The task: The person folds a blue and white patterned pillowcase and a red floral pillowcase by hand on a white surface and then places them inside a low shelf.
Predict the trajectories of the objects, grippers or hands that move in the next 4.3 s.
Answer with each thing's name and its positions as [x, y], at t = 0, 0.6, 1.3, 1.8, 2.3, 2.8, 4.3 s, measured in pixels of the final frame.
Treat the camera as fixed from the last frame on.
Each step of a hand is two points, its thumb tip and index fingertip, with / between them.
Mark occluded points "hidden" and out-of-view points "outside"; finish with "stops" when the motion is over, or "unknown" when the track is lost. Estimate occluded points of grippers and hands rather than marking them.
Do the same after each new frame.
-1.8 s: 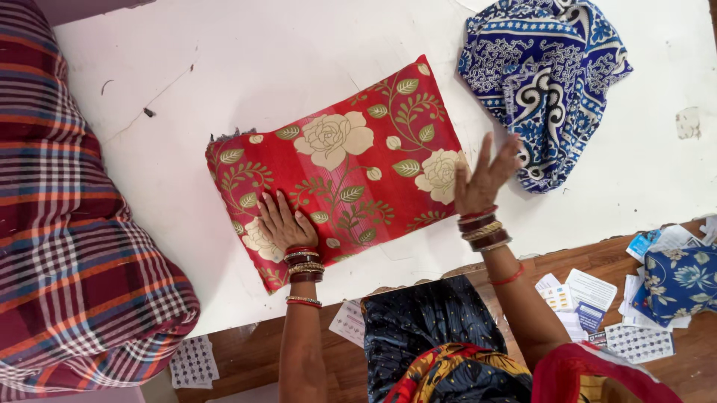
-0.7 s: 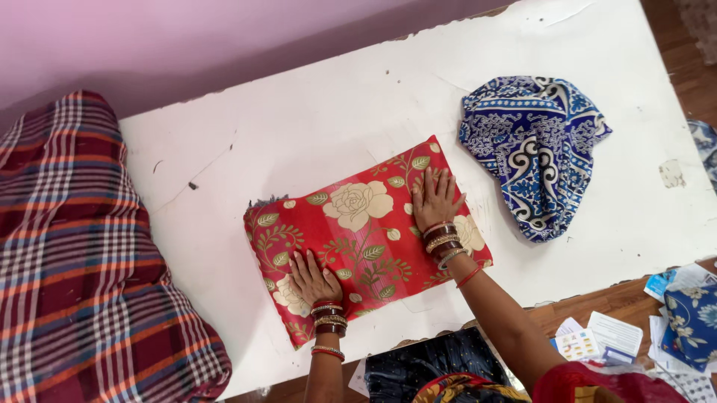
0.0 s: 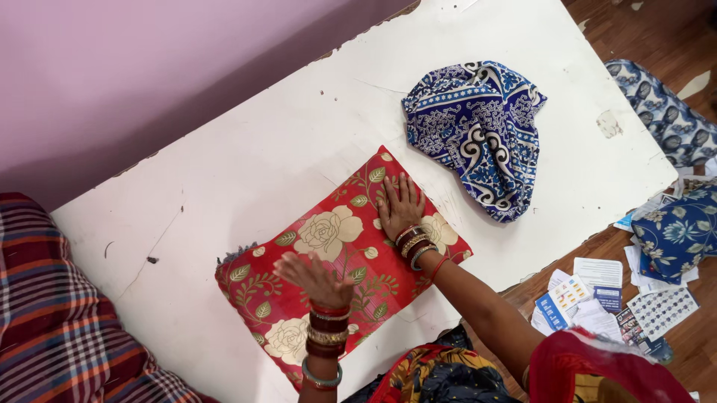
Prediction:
left hand: [352, 280]/[312, 253] [321, 202]/[289, 183] [356, 255]/[325, 233] [249, 281]/[211, 290] [254, 321]/[218, 335] [281, 339]/[247, 355] [324, 280]/[302, 263]
right hand: [380, 201]/[387, 176] [378, 195]/[381, 172] [376, 185]/[378, 163] [378, 186]/[381, 164] [377, 185]/[381, 163] [376, 185]/[378, 163] [372, 172]/[371, 151]

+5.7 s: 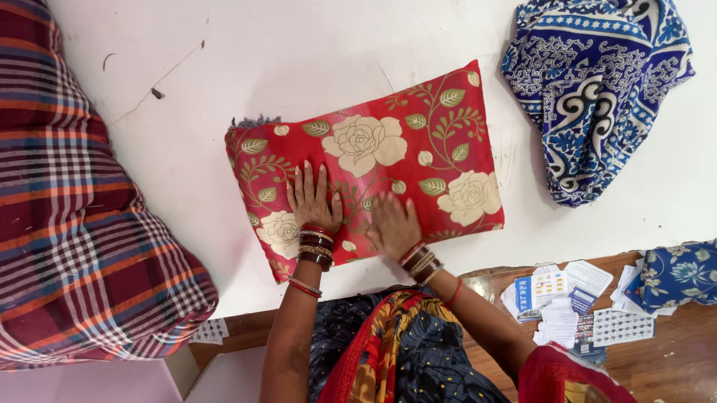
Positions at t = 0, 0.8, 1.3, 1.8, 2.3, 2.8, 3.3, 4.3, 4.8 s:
left hand: [336, 193]/[320, 167] [335, 187]/[320, 160] [415, 216]/[402, 169] [308, 129]/[272, 99] [243, 137]/[203, 132] [259, 215]/[223, 215] [328, 239]/[301, 217] [364, 188]/[342, 158] [355, 188]/[339, 158]
right hand: [374, 231]/[379, 201] [360, 267]/[350, 247] [405, 157]/[415, 125] [409, 156]/[414, 127] [409, 156]/[415, 128] [408, 153]/[415, 124] [409, 153]/[415, 123] [353, 132]/[345, 104] [390, 113]/[388, 79]

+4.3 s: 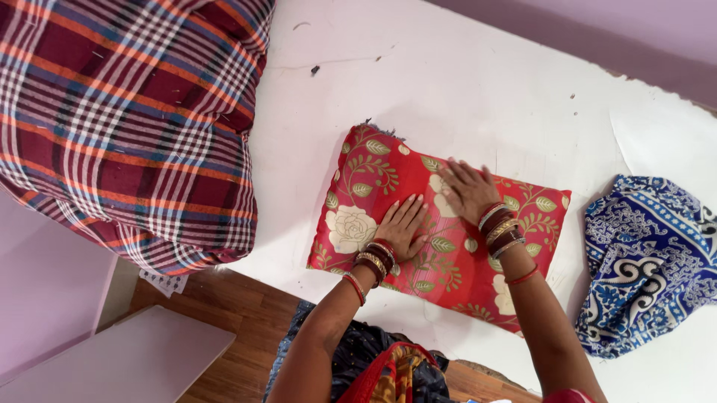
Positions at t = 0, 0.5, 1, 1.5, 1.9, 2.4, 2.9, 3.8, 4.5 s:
left hand: [426, 237]/[425, 204] [420, 232]/[423, 202] [415, 232]/[421, 203] [414, 232]/[419, 205] [414, 229]/[418, 203] [413, 229]/[418, 202] [415, 230]/[421, 202] [493, 278]/[499, 242] [477, 218]/[472, 181]
right hand: [448, 189]/[451, 166] [488, 193]/[498, 169] [522, 202]/[540, 180] [532, 225]/[553, 210] [495, 248]/[514, 228] [493, 264]/[512, 243] [482, 205]/[505, 187] [488, 209]/[504, 190] [496, 209]/[512, 190]

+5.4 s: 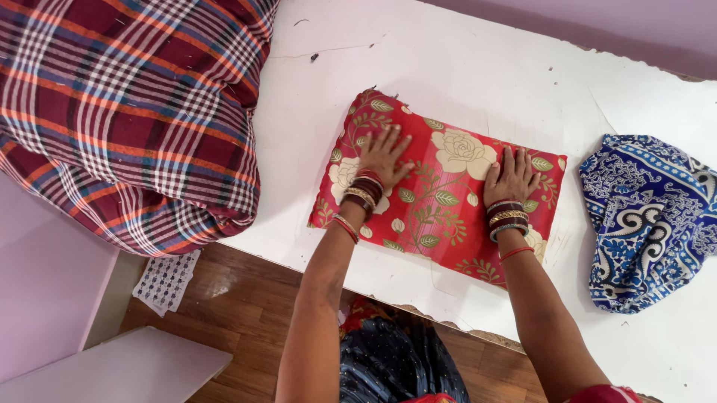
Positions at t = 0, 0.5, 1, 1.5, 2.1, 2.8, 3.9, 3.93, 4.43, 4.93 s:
blue and white patterned pillowcase: [648, 216] [648, 216] [648, 216] [648, 216] [648, 216] [648, 216] [702, 305] [703, 313] [628, 245] outside
left hand: [412, 163]/[407, 134] [410, 161]/[393, 129] [338, 180]/[307, 165] [399, 177]/[394, 150] [391, 183]/[388, 155] [389, 190]/[387, 162] [602, 283]/[611, 223] [643, 305]/[662, 232] outside [654, 248]/[671, 238]
right hand: [496, 164]/[509, 148] [496, 163]/[509, 147] [495, 163]/[507, 149] [436, 197]/[445, 167] [480, 261]/[499, 241] [497, 196]/[515, 177] outside outside outside outside

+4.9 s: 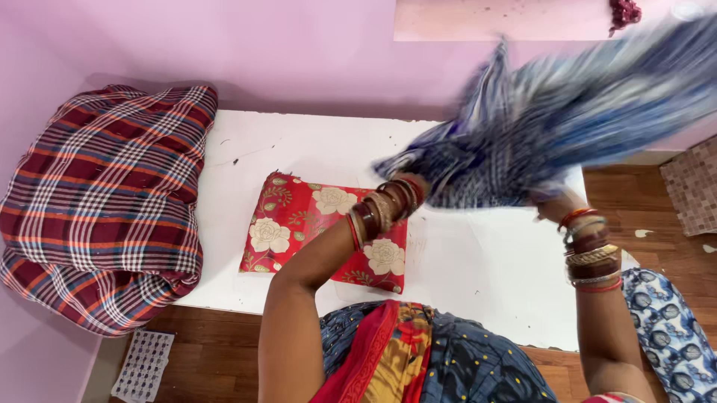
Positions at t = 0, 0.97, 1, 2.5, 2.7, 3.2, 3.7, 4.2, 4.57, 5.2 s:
red floral pillow: [328, 233] [328, 233] [328, 233] [328, 233] [328, 233] [352, 244] [342, 245] [381, 210] [436, 233] [399, 282]
blue and white patterned pillowcase: [538, 129] [177, 268] [173, 264] [166, 198] [195, 194] [225, 213] [225, 213] [225, 226] [233, 237] [246, 243]
left hand: [432, 197]/[439, 190] outside outside [75, 64]/[75, 52] [133, 80]/[132, 63] [253, 245]/[247, 242] [267, 280]/[260, 269] [283, 281]/[277, 277] [316, 296]/[313, 279] [263, 302]/[265, 295]
right hand: [529, 193]/[526, 195] [365, 234]/[361, 228] [361, 226]/[357, 221] [306, 200]/[304, 201] [329, 220]/[328, 217] [370, 267]/[393, 267] [364, 259]/[367, 259] [427, 234]/[429, 236] [499, 261]/[495, 261] [488, 288]/[484, 283]

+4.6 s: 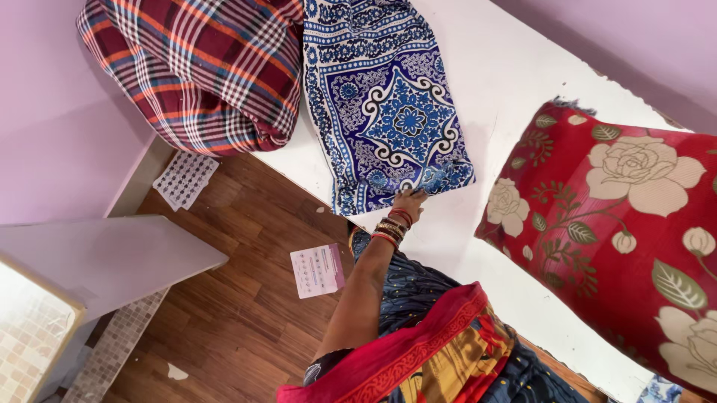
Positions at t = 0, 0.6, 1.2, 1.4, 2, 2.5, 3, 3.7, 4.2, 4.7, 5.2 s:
red floral pillow: [614, 229] [546, 264] [510, 229] [505, 215] [491, 199] [495, 193] [480, 192] [500, 204] [502, 181] [499, 175] [515, 185]
blue and white patterned pillowcase: [387, 106] [399, 118] [396, 88] [390, 74] [388, 69] [392, 70] [400, 65] [398, 82] [394, 90] [393, 93] [384, 98]
left hand: [423, 205]/[428, 188] [375, 183]/[379, 178] [370, 169]/[372, 163] [366, 160]/[368, 150] [368, 150]/[366, 146] [348, 160]/[347, 160] [362, 156]/[369, 151] [399, 182]/[386, 186] [420, 198]/[411, 197] [443, 139]/[439, 135] [476, 122]/[471, 106]
right hand: [687, 306]/[669, 297] [659, 325]/[652, 315] [629, 223]/[612, 218] [627, 217]/[609, 211] [590, 216]/[578, 207] [605, 215]/[585, 199] [585, 226]/[563, 210] [411, 215]/[412, 184] [415, 173]/[432, 161] [502, 174]/[528, 161] [513, 178]/[525, 169]

